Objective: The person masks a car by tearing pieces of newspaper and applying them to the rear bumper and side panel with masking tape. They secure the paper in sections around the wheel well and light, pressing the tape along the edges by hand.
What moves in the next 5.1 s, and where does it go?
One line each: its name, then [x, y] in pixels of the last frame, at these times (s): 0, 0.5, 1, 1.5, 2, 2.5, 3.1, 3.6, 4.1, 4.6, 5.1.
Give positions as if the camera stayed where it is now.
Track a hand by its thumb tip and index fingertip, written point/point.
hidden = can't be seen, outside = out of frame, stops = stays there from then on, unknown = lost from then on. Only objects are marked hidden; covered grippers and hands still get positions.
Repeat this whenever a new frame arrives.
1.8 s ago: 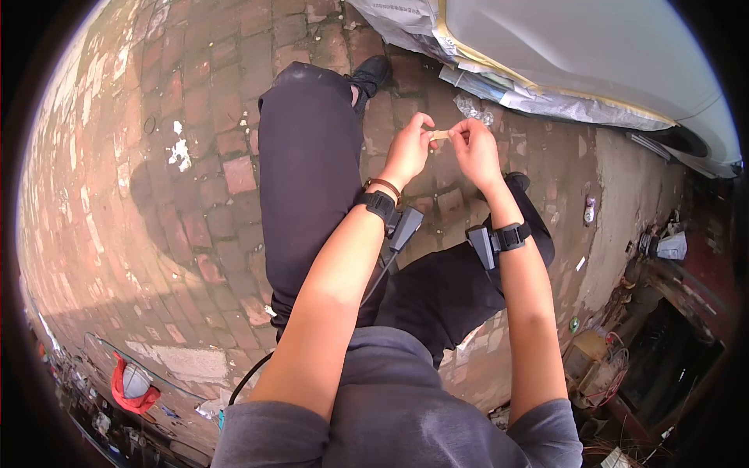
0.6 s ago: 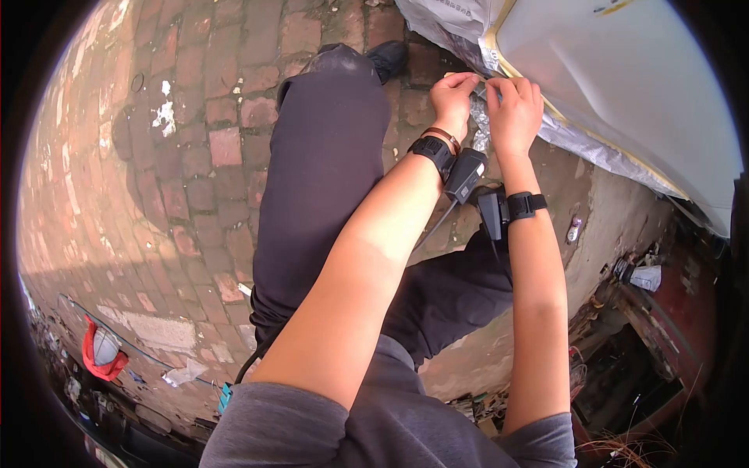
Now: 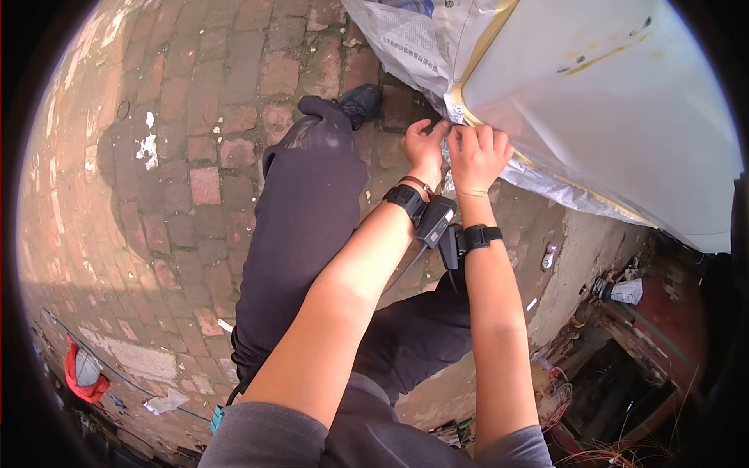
thin masking tape roll: [421, 123] [428, 123] [429, 123] [439, 237] [450, 359] [476, 395] [532, 350] [506, 321] [507, 325] [507, 330] [515, 330]
stack of masking tape rolls: hidden hidden hidden hidden [421, 326] [421, 326] [421, 326] [421, 326] [414, 326] [438, 312] [455, 312]
left hand: [442, 124]/[428, 121] [451, 125]/[453, 119] [456, 125]/[452, 124] [442, 252]/[439, 220] [440, 366]/[466, 348] [470, 401]/[484, 387] [526, 356]/[531, 352] [498, 334]/[504, 333] [500, 338]/[504, 337] [497, 341]/[501, 342] [504, 339]/[509, 339]
right hand: [458, 129]/[461, 133] [460, 134]/[462, 127] [470, 264]/[475, 254] [450, 320]/[466, 309] [451, 368]/[458, 365] [480, 404]/[479, 404] [473, 378]/[473, 378] [406, 325]/[403, 332] [408, 325]/[409, 329] [430, 312]/[425, 316] [411, 337]/[415, 338]

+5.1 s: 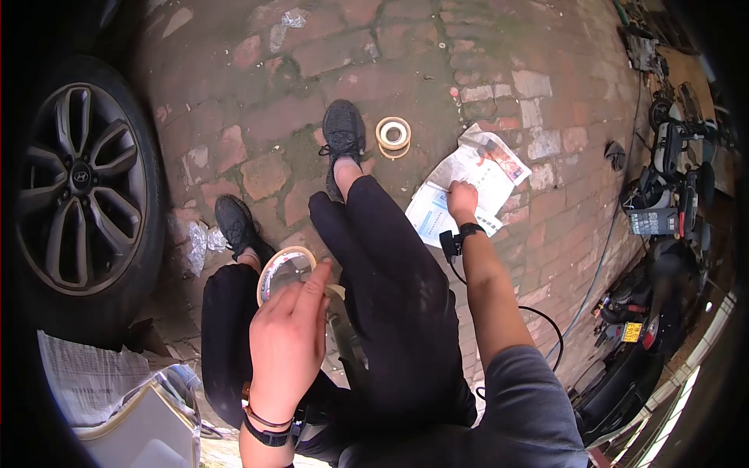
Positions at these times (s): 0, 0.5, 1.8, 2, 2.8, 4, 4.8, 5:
thin masking tape roll: [287, 277] [284, 324] hidden hidden outside outside stops
newspaper sheet: [468, 187] [531, 191] [265, 458] outside outside outside outside outside
left hand: [323, 302]/[326, 262] [300, 338]/[302, 309] outside outside outside outside outside outside
right hand: [453, 193]/[457, 182] [603, 233]/[598, 226] outside/[397, 447] outside outside outside outside outside

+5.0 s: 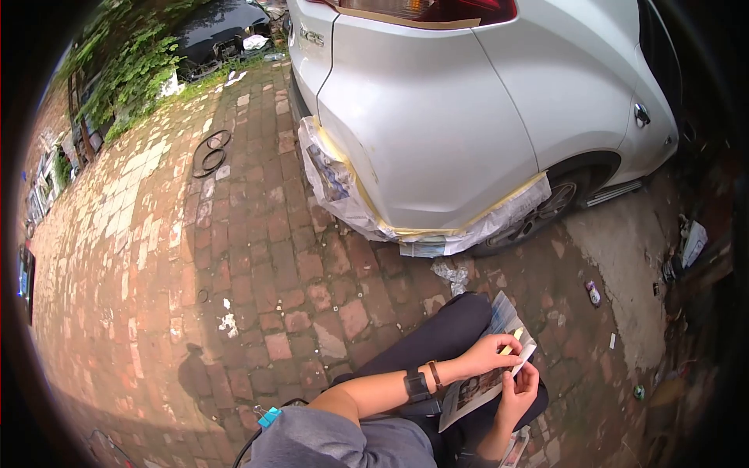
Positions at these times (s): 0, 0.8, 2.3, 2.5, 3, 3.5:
thin masking tape roll: [511, 343] [479, 344] hidden hidden [233, 328] [199, 323]
newspaper sheet: [488, 369] [455, 383] [374, 307] [350, 312] [328, 324] [310, 346]
left hand: [518, 360]/[520, 355] [491, 369]/[495, 359] [289, 363]/[294, 340] [268, 366]/[271, 337] [239, 366]/[241, 337] [198, 376]/[205, 331]
right hand: [505, 373]/[521, 361] [489, 376]/[494, 365] [489, 278]/[490, 277] [464, 290]/[486, 273] [439, 314]/[441, 305] [411, 360]/[415, 340]

